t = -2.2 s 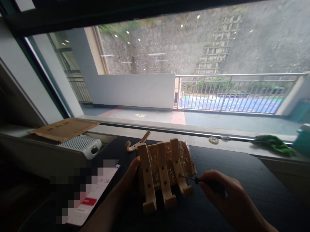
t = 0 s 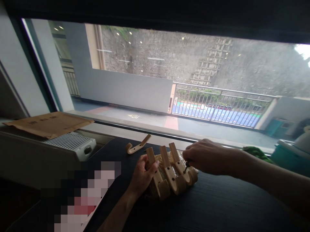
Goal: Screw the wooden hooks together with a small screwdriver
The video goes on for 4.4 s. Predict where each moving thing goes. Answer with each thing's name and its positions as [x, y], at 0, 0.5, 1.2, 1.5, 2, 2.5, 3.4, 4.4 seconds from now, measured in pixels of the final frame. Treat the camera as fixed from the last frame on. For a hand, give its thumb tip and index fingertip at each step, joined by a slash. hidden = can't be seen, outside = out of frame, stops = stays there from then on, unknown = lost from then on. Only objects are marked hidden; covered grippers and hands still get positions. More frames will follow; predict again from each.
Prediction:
small black screwdriver: [187, 164] [191, 163] [196, 164] [189, 143] [207, 165] [201, 177] [216, 178] [217, 173]
taped block with three wooden hooks: [169, 172] [169, 173] [169, 172] [170, 172] [177, 184] [175, 188] [188, 185] [188, 185]
single wooden hook: [138, 147] [138, 147] [138, 147] [138, 147] [138, 147] [138, 147] [138, 147] [165, 136]
left hand: [158, 161]/[156, 159] [159, 161]/[155, 160] [158, 161]/[156, 159] [148, 154]/[148, 163] [145, 154]/[147, 152] [159, 160]/[162, 160] [155, 160]/[154, 160] [156, 144]/[155, 135]
right hand: [191, 162]/[192, 168] [191, 161]/[195, 163] [197, 158]/[207, 168] [194, 142]/[190, 149] [209, 163]/[205, 171] [201, 181]/[195, 165] [210, 179]/[206, 170] [212, 175]/[205, 174]

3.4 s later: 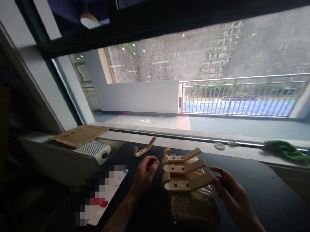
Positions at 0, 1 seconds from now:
single wooden hook: [145, 150] [161, 138]
left hand: [156, 162]/[156, 161] [151, 146]/[151, 137]

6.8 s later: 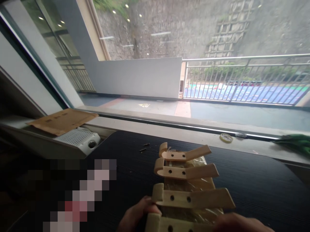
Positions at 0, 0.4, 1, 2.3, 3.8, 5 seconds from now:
small black screwdriver: hidden hidden hidden [228, 181] outside [242, 219]
single wooden hook: hidden outside outside outside [202, 226] [203, 220]

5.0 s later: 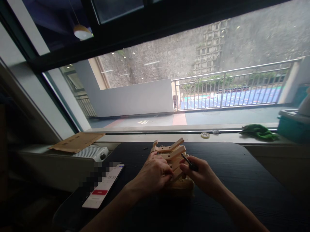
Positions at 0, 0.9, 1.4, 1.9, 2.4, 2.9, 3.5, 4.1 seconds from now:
small black screwdriver: [190, 164] [193, 171] [195, 179] [194, 179] [195, 178] [195, 178] [198, 171] [196, 177]
single wooden hook: [176, 175] [179, 180] [178, 183] [178, 183] [178, 182] [173, 182] [173, 173] [175, 182]
left hand: [172, 176]/[176, 180] [182, 179]/[179, 188] [177, 179]/[173, 187] [175, 177]/[176, 184] [174, 180]/[174, 185] [166, 160]/[168, 162] [163, 160]/[165, 162] [170, 178]/[173, 179]
right hand: [181, 166]/[180, 168] [184, 174]/[182, 173] [186, 185]/[184, 178] [184, 184]/[182, 178] [183, 184]/[182, 178] [184, 183]/[182, 178] [182, 174]/[182, 171] [183, 182]/[184, 178]

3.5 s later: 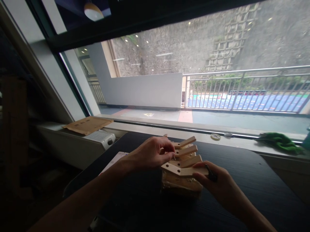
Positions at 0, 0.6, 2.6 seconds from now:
small black screwdriver: [211, 174] [207, 179] [197, 175]
single wooden hook: [181, 171] [182, 180] hidden
left hand: [175, 156]/[176, 158] [179, 176]/[182, 177] unknown
right hand: [194, 173]/[191, 170] [192, 182]/[193, 177] [201, 177]/[199, 184]

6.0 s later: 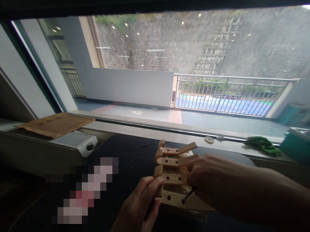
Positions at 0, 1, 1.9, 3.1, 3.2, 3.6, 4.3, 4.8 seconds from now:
small black screwdriver: [190, 193] [197, 188] [198, 187] [193, 191] [193, 191] [191, 193] [192, 192] [193, 186]
single wooden hook: [182, 201] [186, 200] [184, 200] [184, 201] [184, 201] [183, 203] [190, 201] [191, 202]
left hand: [154, 199]/[165, 181] [167, 190]/[167, 180] [163, 194]/[162, 178] [160, 203]/[163, 182] [158, 203]/[159, 182] outside/[184, 226] outside/[190, 201] outside/[191, 201]
right hand: [204, 197]/[204, 206] [206, 190]/[214, 193] [202, 184]/[215, 193] [205, 189]/[209, 198] [206, 190]/[211, 199] [201, 192]/[204, 201] [201, 190]/[206, 200] [195, 191]/[188, 189]

